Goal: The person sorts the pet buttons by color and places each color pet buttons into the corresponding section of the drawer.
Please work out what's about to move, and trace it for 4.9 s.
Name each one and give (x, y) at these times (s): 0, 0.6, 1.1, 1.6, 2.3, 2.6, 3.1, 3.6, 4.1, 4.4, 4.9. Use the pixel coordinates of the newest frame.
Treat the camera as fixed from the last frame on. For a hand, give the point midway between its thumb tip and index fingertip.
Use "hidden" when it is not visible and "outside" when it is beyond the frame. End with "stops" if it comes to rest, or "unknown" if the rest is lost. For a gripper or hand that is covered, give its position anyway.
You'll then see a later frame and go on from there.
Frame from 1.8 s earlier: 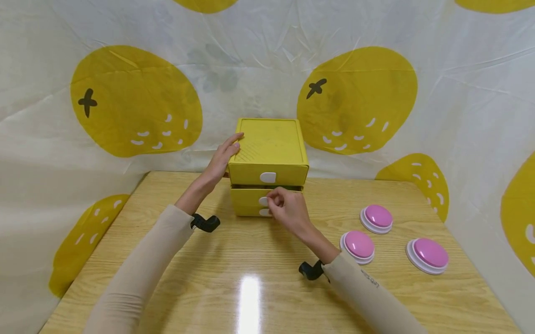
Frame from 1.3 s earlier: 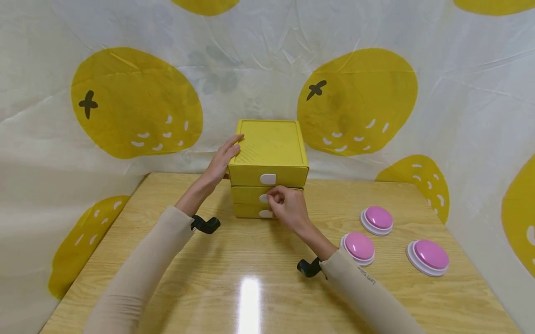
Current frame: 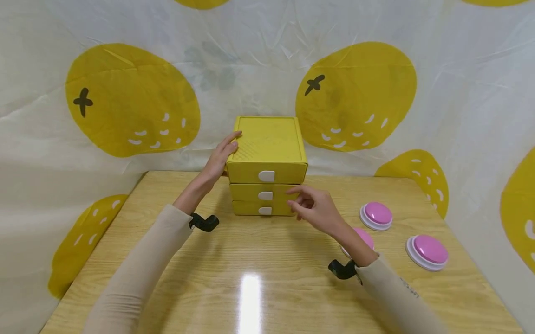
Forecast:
yellow drawer with white tab: (264, 209) (264, 209) (264, 209) (263, 208) (262, 210) (262, 212) (263, 216) (263, 221) (264, 225) (265, 227) (264, 229)
right hand: (292, 201) (308, 212) (273, 213) (269, 212) (270, 212) (270, 217) (271, 224) (268, 235) (268, 245) (269, 249) (269, 255)

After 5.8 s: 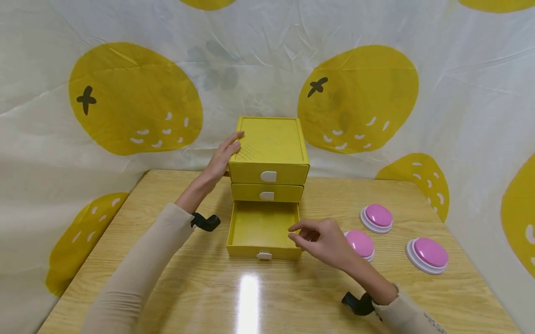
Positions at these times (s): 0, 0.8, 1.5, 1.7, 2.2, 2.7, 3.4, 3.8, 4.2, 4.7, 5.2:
pink pet button: (377, 218) (377, 218) (377, 218) (377, 218) (376, 217) (376, 214) (353, 206) (337, 212) (313, 217) (278, 222) (258, 227)
right hand: (295, 238) (363, 198) (383, 206) (381, 210) (376, 216) (376, 213) (352, 207) (336, 213) (313, 219) (277, 226) (257, 228)

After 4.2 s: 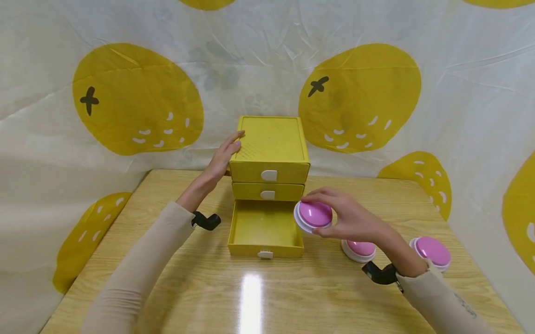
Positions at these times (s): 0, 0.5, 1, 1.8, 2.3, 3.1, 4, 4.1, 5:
pink pet button: (313, 215) (278, 221) (259, 225) (255, 229) stops
right hand: (314, 218) (277, 225) (258, 227) (253, 231) (250, 231) (249, 231) (252, 229) stops

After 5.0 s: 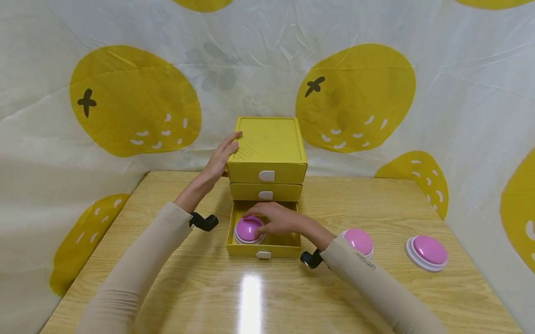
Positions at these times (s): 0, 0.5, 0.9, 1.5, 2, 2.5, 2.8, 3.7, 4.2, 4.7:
pink pet button: (358, 242) (358, 242) (358, 242) (358, 242) (357, 244) (358, 244) (359, 244) (327, 222) (296, 216) (284, 215)
right hand: (254, 227) (282, 220) (324, 223) (360, 236) (362, 245) (361, 244) (360, 245) (332, 224) (301, 216) (288, 215)

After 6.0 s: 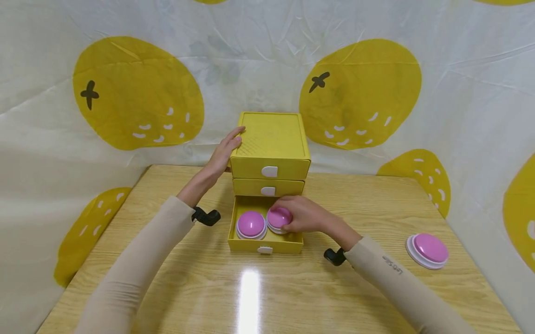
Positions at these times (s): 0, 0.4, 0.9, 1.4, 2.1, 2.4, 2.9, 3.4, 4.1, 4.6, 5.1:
right hand: (281, 221) (281, 218) (284, 215) (283, 215) (294, 212) (311, 208) (357, 208) (401, 217) (429, 243) stops

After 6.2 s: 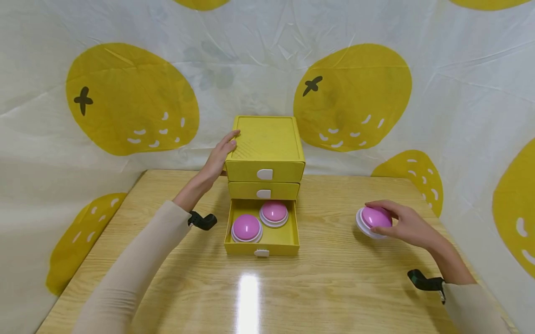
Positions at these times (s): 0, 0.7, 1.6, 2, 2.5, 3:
pink pet button: (374, 220) (344, 209) (304, 213) (286, 218) (280, 224) (280, 226)
right hand: (375, 219) (344, 209) (302, 215) (284, 219) (277, 223) (276, 225)

